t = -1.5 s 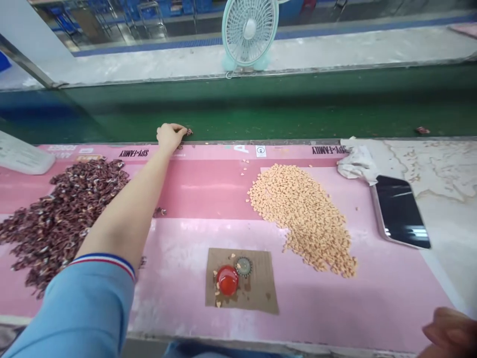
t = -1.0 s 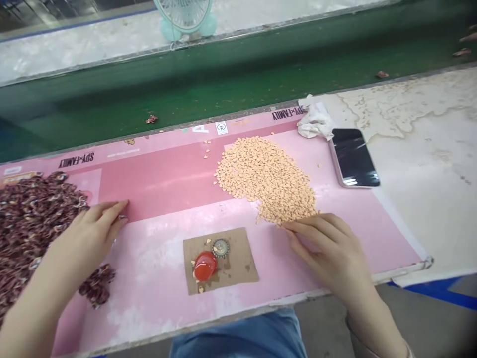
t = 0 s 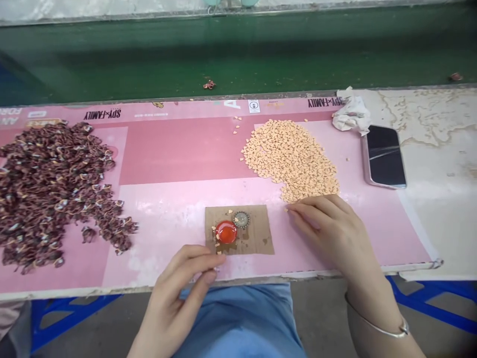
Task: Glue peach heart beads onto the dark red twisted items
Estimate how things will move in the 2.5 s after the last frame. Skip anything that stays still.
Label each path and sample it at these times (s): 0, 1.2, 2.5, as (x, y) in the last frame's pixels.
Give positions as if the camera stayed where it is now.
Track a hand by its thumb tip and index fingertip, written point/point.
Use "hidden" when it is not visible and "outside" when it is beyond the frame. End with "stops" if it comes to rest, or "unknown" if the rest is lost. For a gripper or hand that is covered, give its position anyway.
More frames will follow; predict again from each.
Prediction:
dark red twisted item: hidden (177, 269) (189, 273)
peach heart bead: (288, 207) (236, 232) (203, 270)
left hand: (206, 269)/(222, 261) (190, 265)/(196, 253) (192, 263)/(196, 240)
right hand: (292, 208)/(289, 211) (243, 227)/(240, 236) (213, 258)/(207, 274)

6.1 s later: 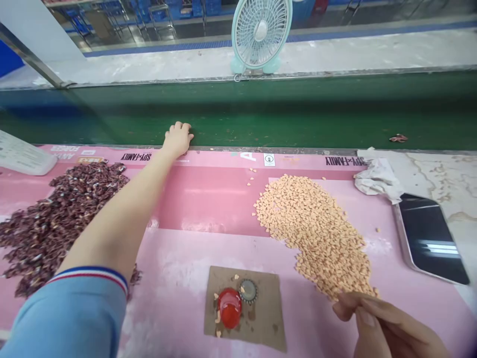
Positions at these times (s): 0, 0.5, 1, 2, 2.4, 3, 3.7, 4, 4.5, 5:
dark red twisted item: hidden hidden hidden hidden outside outside outside outside (176, 329) outside
peach heart bead: hidden hidden hidden hidden hidden outside outside outside (243, 309) outside
left hand: (196, 135)/(192, 127) (157, 194)/(159, 185) (125, 304)/(130, 283) unknown

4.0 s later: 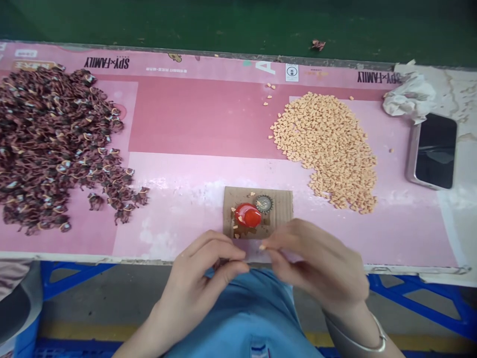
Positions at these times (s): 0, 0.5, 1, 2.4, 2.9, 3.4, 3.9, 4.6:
dark red twisted item: (221, 264) (194, 237) (237, 268) (215, 43) (243, 29) stops
peach heart bead: (262, 247) (262, 214) (260, 255) hidden hidden hidden hidden hidden
peach heart bead: hidden hidden hidden hidden (322, 224) (313, 219) (290, 231) (245, 257)
left hand: (239, 255)/(241, 264) (189, 237)/(204, 221) (228, 251)/(235, 246) (176, 35)/(173, 49) (181, 34)/(172, 37) unknown
right hand: (270, 241)/(261, 249) (269, 212)/(263, 220) (267, 244)/(261, 257) (343, 227)/(341, 213) (332, 225)/(325, 226) (322, 223)/(316, 227) (265, 274)/(260, 293) (255, 249)/(248, 259)

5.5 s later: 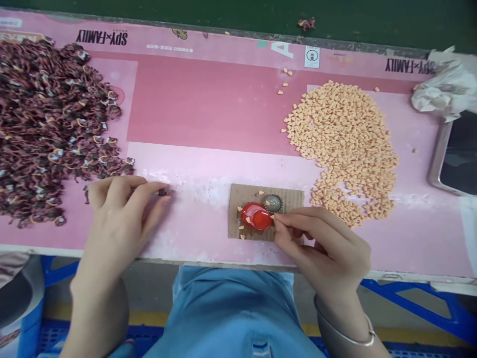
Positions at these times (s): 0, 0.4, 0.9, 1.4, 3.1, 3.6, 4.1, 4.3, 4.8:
dark red twisted item: (162, 191) (197, 222) (246, 270) (253, 257) (279, 12) stops
dark red twisted item: hidden hidden hidden hidden hidden (159, 227) (184, 239) (223, 259) (219, 266)
peach heart bead: (273, 217) (271, 217) (275, 267) (255, 251) hidden hidden hidden hidden hidden
peach heart bead: hidden hidden hidden hidden hidden (324, 220) (319, 226) (292, 232) (271, 215)
left hand: (165, 198)/(165, 187) (184, 221)/(200, 209) (240, 256)/(242, 271) (248, 245)/(243, 259) unknown
right hand: (281, 217)/(276, 227) (282, 216)/(273, 224) (288, 249)/(279, 270) (273, 257)/(251, 251) (368, 233)/(362, 232) (328, 220)/(325, 224) (327, 223)/(323, 232) (305, 225)/(300, 238) (284, 212)/(279, 224)

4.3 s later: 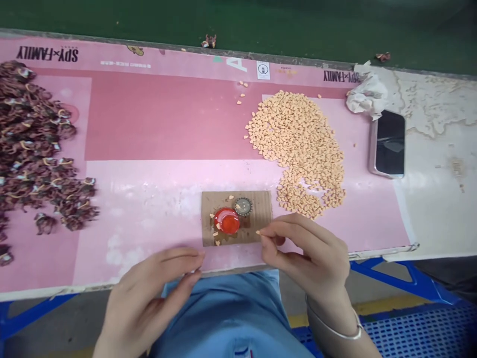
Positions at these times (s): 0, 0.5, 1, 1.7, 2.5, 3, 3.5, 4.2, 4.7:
dark red twisted item: (195, 271) (202, 284) (211, 278) (229, 284) (153, 64) (323, 49) stops
dark red twisted item: hidden hidden hidden hidden hidden hidden (72, 220) (108, 218) (125, 254)
peach heart bead: (258, 233) (239, 219) (239, 220) (230, 277) hidden hidden hidden hidden hidden
left hand: (187, 271)/(196, 267) (187, 286)/(185, 289) (196, 279)/(193, 261) (217, 279)/(217, 267) (145, 41)/(138, 63) (101, 55)/(100, 63) (98, 203)/(111, 202) (117, 217)/(124, 210) (124, 256)/(137, 244)
right hand: (269, 225)/(264, 238) (250, 215)/(245, 227) (250, 213)/(246, 228) (238, 251)/(231, 278) (331, 216)/(340, 200) unknown

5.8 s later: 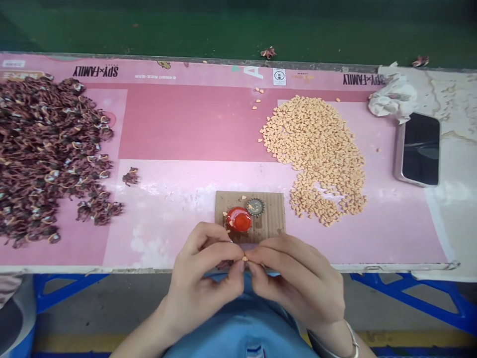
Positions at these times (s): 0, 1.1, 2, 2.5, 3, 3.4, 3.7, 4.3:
dark red twisted item: hidden (219, 247) (235, 241) (153, 34) (180, 29) stops
dark red twisted item: (130, 177) (130, 177) (130, 177) (130, 177) (130, 177) (134, 197) (167, 192) (190, 249)
peach heart bead: (245, 259) (252, 220) (242, 241) hidden hidden hidden hidden hidden
left hand: (231, 251)/(242, 264) (216, 247)/(212, 242) (230, 240)/(226, 235) (158, 35)/(158, 37) (135, 151)/(132, 155) (146, 193)/(158, 193) (172, 202)/(177, 185) (197, 242)/(206, 240)
right hand: (253, 254)/(247, 263) (261, 218)/(255, 227) (260, 250)/(235, 239) (331, 227)/(335, 217) (337, 219)/(348, 208) (329, 223)/(324, 220) (315, 218)/(310, 216) (301, 223)/(298, 230)

